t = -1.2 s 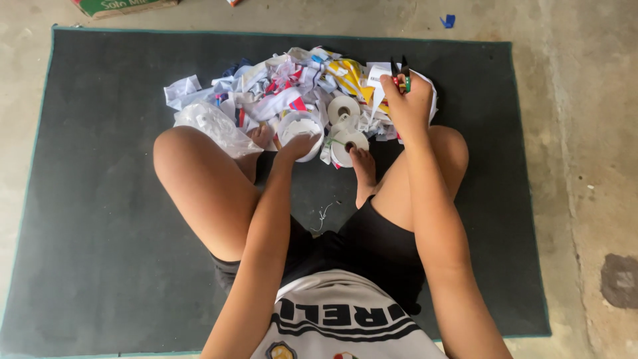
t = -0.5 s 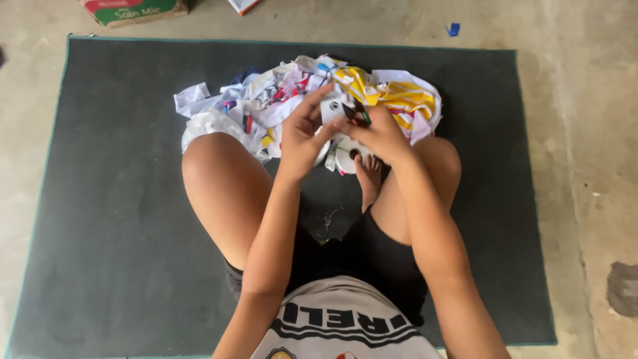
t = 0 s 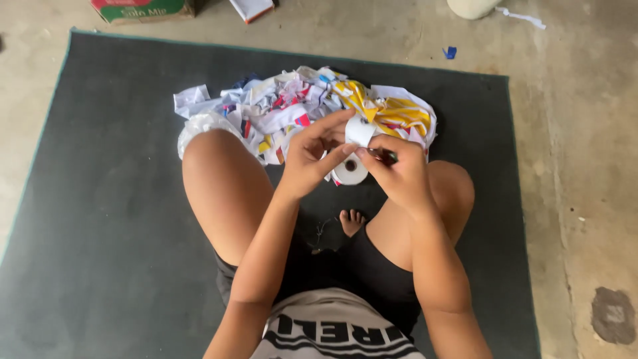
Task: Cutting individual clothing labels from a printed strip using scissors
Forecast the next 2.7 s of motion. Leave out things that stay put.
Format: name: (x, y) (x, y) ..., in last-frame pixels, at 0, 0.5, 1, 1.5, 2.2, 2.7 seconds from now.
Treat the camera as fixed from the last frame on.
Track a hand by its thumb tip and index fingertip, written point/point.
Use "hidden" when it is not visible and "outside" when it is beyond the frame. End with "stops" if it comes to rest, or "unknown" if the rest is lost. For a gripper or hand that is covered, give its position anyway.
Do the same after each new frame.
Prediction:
black thread snips: (383, 156) (360, 125) (367, 120) (362, 117) (354, 138) (376, 136)
white printed label strip: (359, 132) (343, 121) (340, 121) (334, 120) (330, 132) (349, 123)
left hand: (356, 150)/(352, 112) (341, 134)/(339, 109) (346, 112)/(341, 89) (334, 115)/(332, 99) (333, 128)/(329, 110) (355, 125)/(350, 99)
right hand: (360, 150)/(366, 155) (338, 135)/(344, 131) (346, 129)/(351, 128) (341, 127)/(345, 125) (338, 148)/(343, 147) (353, 145)/(365, 150)

